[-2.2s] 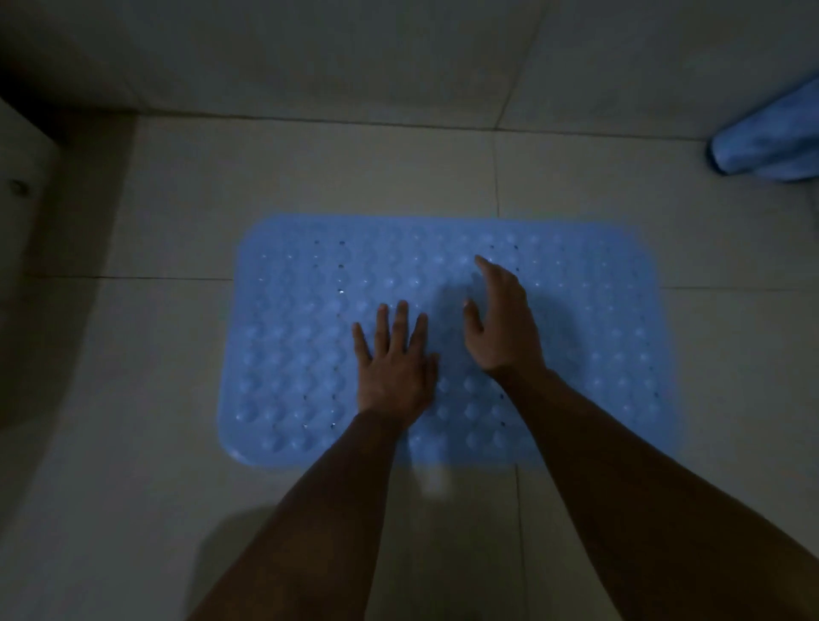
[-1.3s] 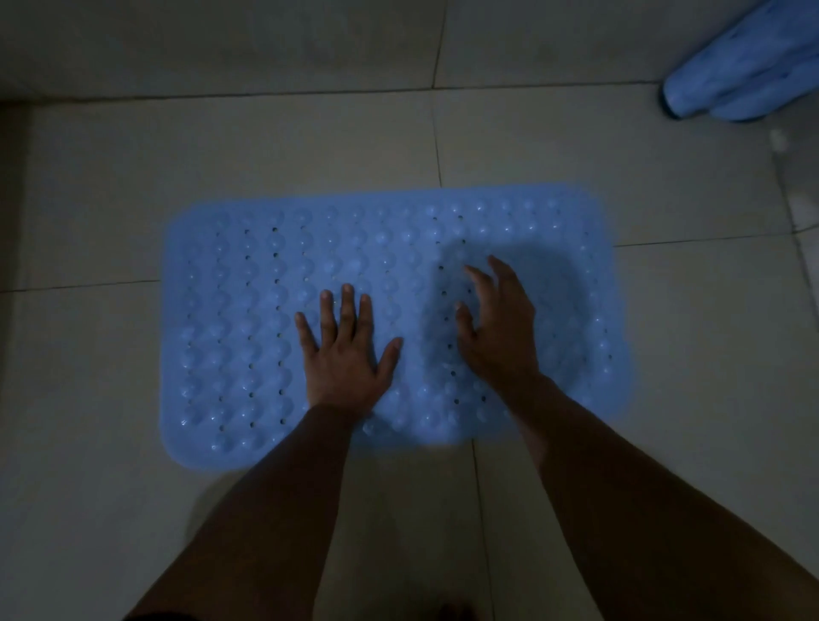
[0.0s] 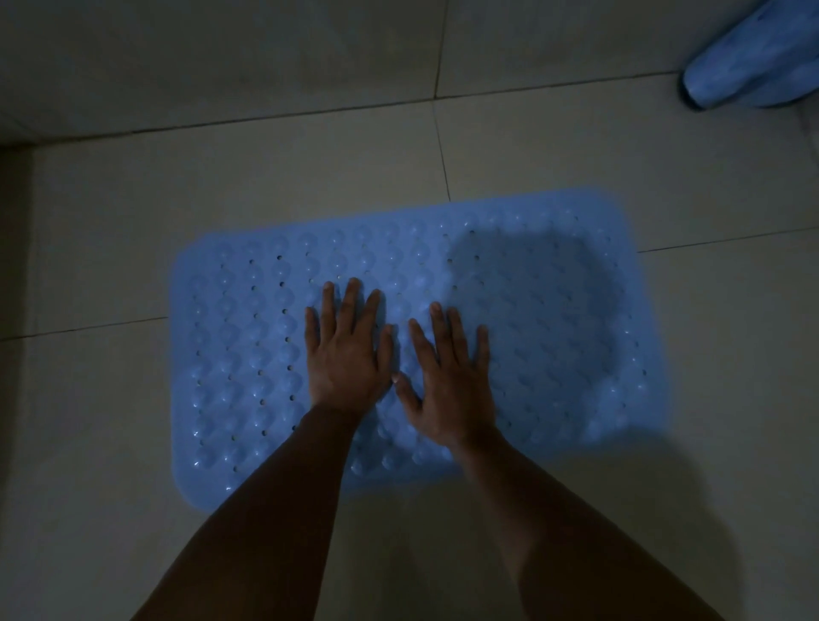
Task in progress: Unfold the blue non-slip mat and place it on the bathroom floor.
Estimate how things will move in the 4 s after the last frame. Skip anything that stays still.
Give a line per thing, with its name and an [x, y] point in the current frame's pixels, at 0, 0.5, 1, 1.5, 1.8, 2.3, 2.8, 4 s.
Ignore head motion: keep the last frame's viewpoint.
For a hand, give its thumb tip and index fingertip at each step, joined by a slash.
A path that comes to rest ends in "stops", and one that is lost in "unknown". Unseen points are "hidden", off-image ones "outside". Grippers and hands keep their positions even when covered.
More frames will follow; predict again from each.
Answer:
left hand: [384, 326]/[368, 291] [429, 347]/[412, 305] [561, 370]/[541, 311] [559, 368]/[539, 310] [558, 358]/[540, 312] [534, 320]/[527, 291] [528, 304]/[519, 276] [669, 364]/[647, 313]
right hand: [401, 372]/[421, 322] [486, 323]/[481, 295] [623, 331]/[622, 305] [632, 334]/[631, 314] [631, 340]/[632, 315] [532, 354]/[562, 307] [529, 352]/[560, 309] [722, 311]/[704, 294]

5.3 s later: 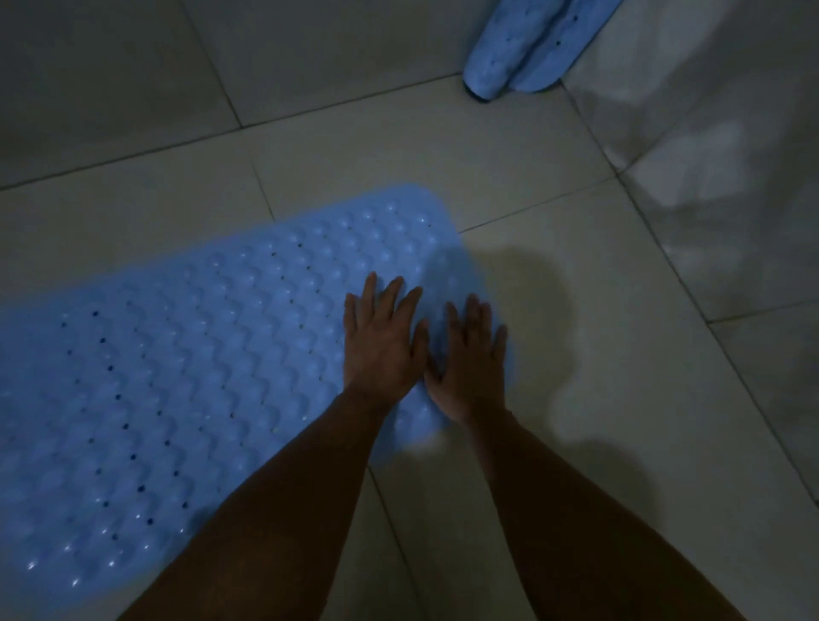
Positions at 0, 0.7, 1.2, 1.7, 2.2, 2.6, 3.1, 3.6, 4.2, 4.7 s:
left hand: [420, 320]/[412, 291] [381, 325]/[370, 298] [343, 369]/[332, 338] [320, 373]/[309, 342] [305, 364]/[294, 334] [359, 401]/[348, 362] [396, 399]/[368, 351] [300, 408]/[299, 371] [207, 432]/[196, 397] [190, 448]/[180, 417]
right hand: [424, 350]/[453, 308] [420, 345]/[452, 306] [417, 344]/[447, 307] [360, 382]/[383, 333] [358, 382]/[382, 333] [370, 340]/[385, 311] [403, 323]/[416, 295] [329, 364]/[344, 341] [262, 432]/[277, 384] [261, 432]/[278, 382]

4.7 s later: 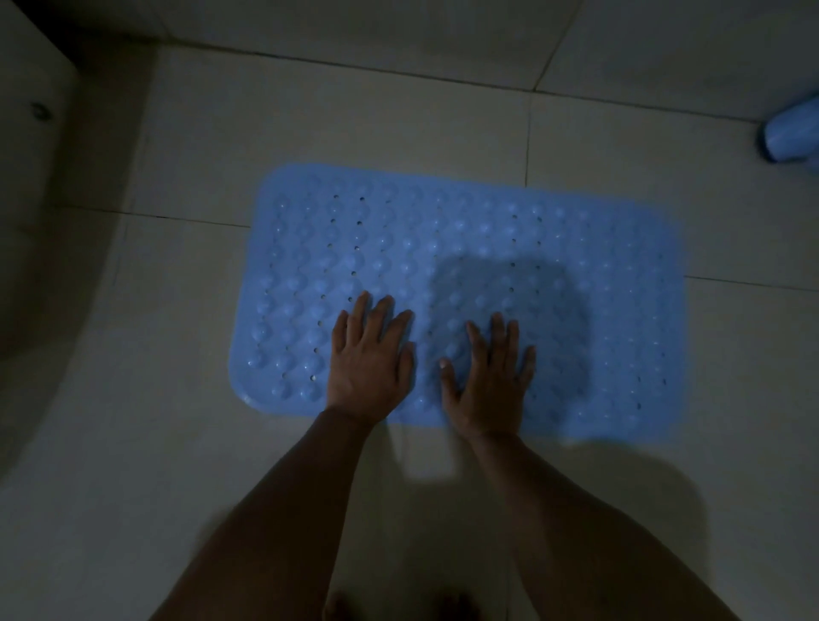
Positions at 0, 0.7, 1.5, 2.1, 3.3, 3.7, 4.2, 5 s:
left hand: [408, 344]/[401, 314] [468, 365]/[446, 314] [404, 343]/[395, 317] [302, 339]/[292, 315] [363, 333]/[332, 287] [363, 334]/[334, 289] [287, 310]/[267, 279] [185, 336]/[169, 306]
right hand: [448, 359]/[476, 326] [514, 318]/[518, 312] [454, 313]/[457, 303] [338, 361]/[358, 320] [398, 281]/[403, 270] [390, 283]/[395, 273] [313, 285]/[318, 263] [213, 366]/[249, 302]

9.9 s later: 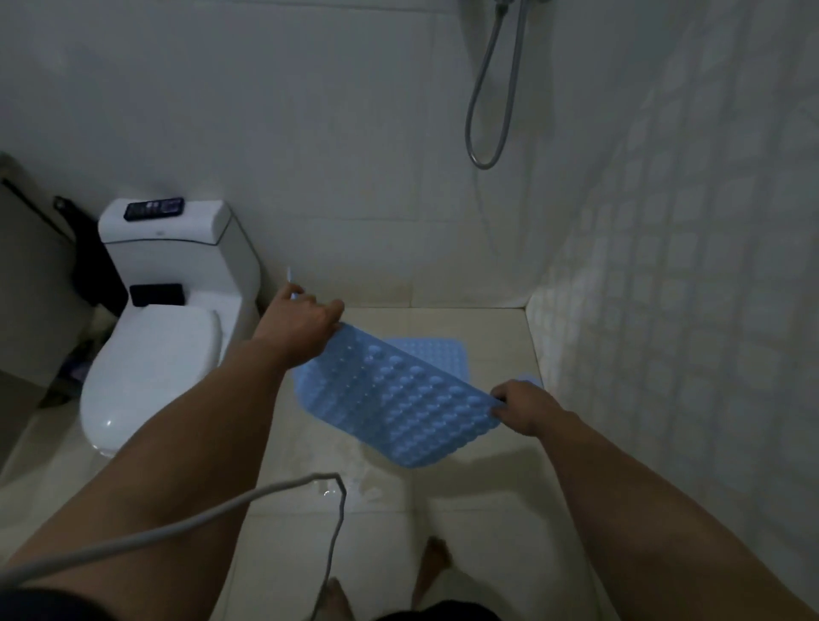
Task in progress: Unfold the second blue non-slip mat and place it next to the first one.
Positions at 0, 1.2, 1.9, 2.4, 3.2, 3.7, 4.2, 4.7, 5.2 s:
blue non-slip bath mat: [397, 397] [396, 474] [392, 478] [390, 478] [388, 475] stops
left hand: [331, 322]/[320, 319] [372, 453]/[360, 438] [370, 461]/[355, 444] [369, 462]/[354, 444] [364, 463]/[349, 446] [365, 464]/[349, 447] [348, 435]/[337, 421] [347, 430]/[334, 413] [347, 431]/[334, 413]
right hand: [493, 409]/[491, 411] [398, 452]/[421, 439] [395, 453]/[418, 436] [394, 454]/[416, 436] [389, 455]/[412, 436] [389, 455]/[412, 435] [371, 431]/[383, 416] [359, 429]/[363, 419] [359, 427]/[362, 418]

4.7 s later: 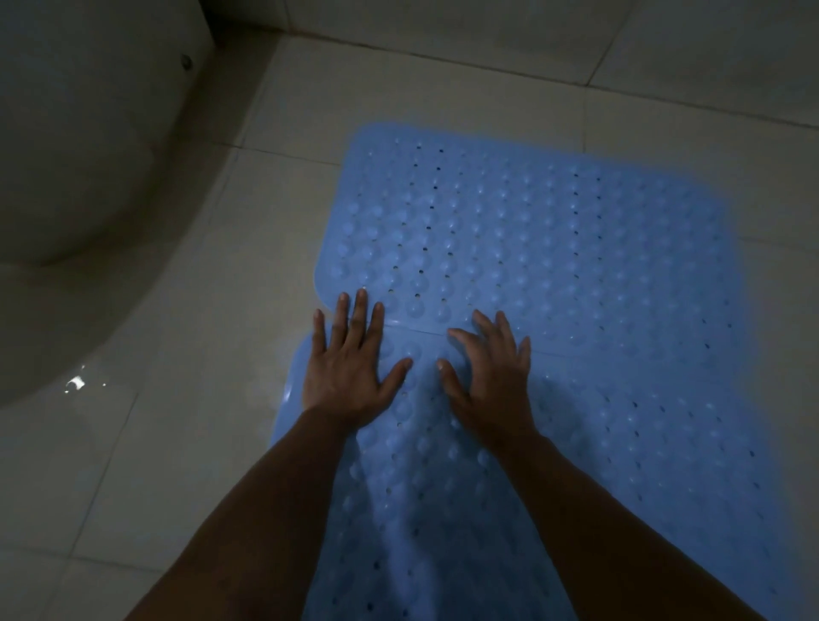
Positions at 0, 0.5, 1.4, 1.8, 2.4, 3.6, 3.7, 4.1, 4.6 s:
left hand: [407, 356]/[374, 303] [405, 359]/[375, 304] [336, 332]/[329, 307] [330, 324]/[324, 299] [366, 336]/[359, 308] [521, 394]/[488, 330] [524, 386]/[486, 329] [474, 345]/[465, 311] [472, 340]/[463, 310]
right hand: [444, 361]/[454, 334] [447, 358]/[454, 332] [349, 369]/[377, 319] [345, 371]/[376, 315] [409, 308]/[410, 293] [565, 344]/[562, 339] [556, 351]/[552, 347] [487, 380]/[509, 340] [482, 382]/[511, 339]

